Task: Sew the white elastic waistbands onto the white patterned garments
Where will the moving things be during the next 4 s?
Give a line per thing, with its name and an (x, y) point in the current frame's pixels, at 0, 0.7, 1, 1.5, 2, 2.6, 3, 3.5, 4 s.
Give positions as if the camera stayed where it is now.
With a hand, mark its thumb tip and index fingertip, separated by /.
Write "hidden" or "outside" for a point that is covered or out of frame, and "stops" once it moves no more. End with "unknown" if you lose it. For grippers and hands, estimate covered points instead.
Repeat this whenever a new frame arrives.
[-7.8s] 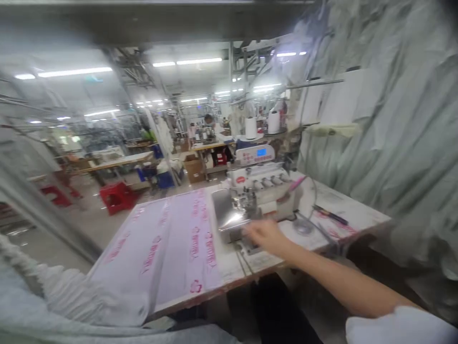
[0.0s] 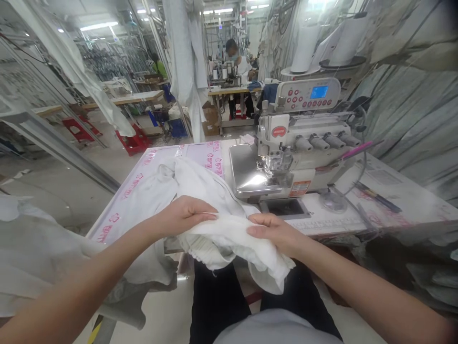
white patterned garment with elastic waistband: (197, 218) (196, 222) (201, 222) (222, 205) (229, 199) (225, 191) (221, 200) (223, 207) (223, 209)
left hand: (216, 218)/(222, 222) (213, 215)/(213, 216) (204, 183)/(207, 185) (259, 165)/(255, 171) (257, 153)/(260, 149) (265, 184)/(269, 177) (276, 236)/(262, 224) (287, 283)/(286, 275) (274, 297)/(275, 300)
right hand: (247, 230)/(256, 238) (240, 226)/(253, 233) (235, 216)/(246, 223) (275, 205)/(278, 222) (274, 188)/(275, 204) (275, 195)/(287, 209) (275, 189)/(285, 205) (282, 254)/(288, 275) (285, 215)/(286, 232)

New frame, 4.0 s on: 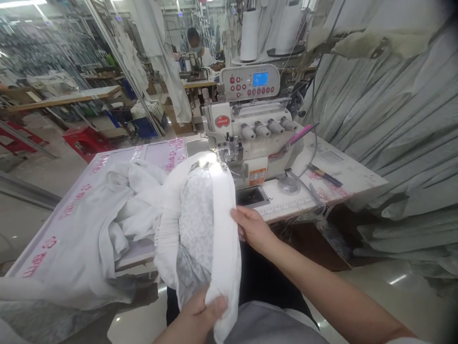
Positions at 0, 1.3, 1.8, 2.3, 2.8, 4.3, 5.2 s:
white patterned garment with elastic waistband: (172, 215) (165, 221) (168, 220) (173, 212) (168, 198) (168, 231) (166, 225)
left hand: (227, 296)/(234, 296) (202, 238)/(204, 235) (173, 198)/(176, 206) (171, 177)/(174, 186) (209, 206)/(206, 208) (210, 237)/(211, 227) (142, 184)/(144, 189)
right hand: (233, 211)/(239, 227) (220, 270)/(226, 286) (221, 270)/(231, 282) (223, 232)/(236, 244) (218, 191)/(229, 203) (236, 298)/(244, 322) (225, 284)/(232, 301)

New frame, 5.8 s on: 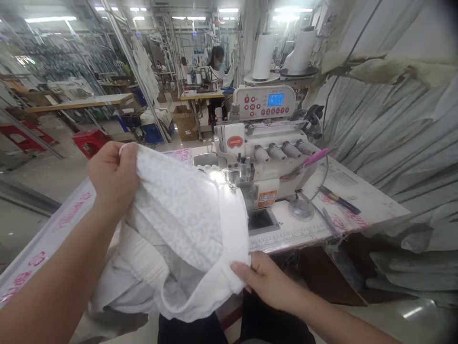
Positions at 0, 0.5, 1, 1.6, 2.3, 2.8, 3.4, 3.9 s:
white patterned garment with elastic waistband: (168, 229) (159, 226) (156, 269) (159, 275) (165, 266) (169, 249) (152, 235) (150, 248)
left hand: (133, 148)/(135, 154) (203, 229)/(197, 238) outside outside (190, 244)/(194, 247) unknown
right hand: (231, 264)/(245, 286) (226, 213)/(239, 229) outside outside outside (238, 301)/(249, 325) (229, 223)/(237, 236) (228, 230)/(240, 242)

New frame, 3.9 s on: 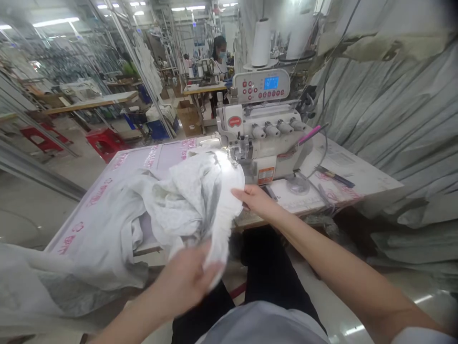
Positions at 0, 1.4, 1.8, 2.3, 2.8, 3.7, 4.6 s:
white patterned garment with elastic waistband: (168, 205) (180, 216) (180, 199) (172, 190) (175, 217) (178, 208) (182, 189)
left hand: (224, 274)/(217, 280) (190, 192)/(194, 196) (188, 163)/(186, 174) (222, 191)/(222, 194) (244, 293)/(240, 309) (208, 203)/(193, 193) (190, 154)/(182, 166)
right hand: (229, 193)/(240, 205) (236, 273)/(251, 284) (234, 225)/(245, 237) (229, 189)/(241, 203) (236, 250)/(242, 260) (231, 253)/(248, 275) (230, 210)/(244, 224)

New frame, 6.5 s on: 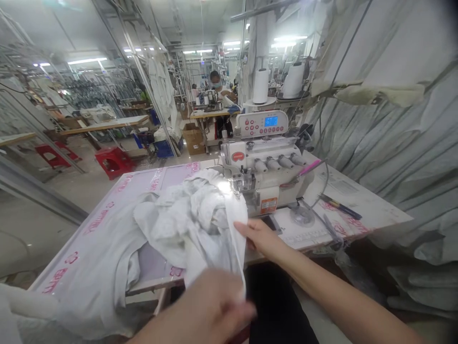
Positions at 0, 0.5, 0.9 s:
white patterned garment with elastic waistband: (175, 225) (194, 298) (168, 255)
left hand: (238, 263)/(233, 275) (182, 257)/(189, 235) unknown
right hand: (235, 230)/(242, 246) outside outside

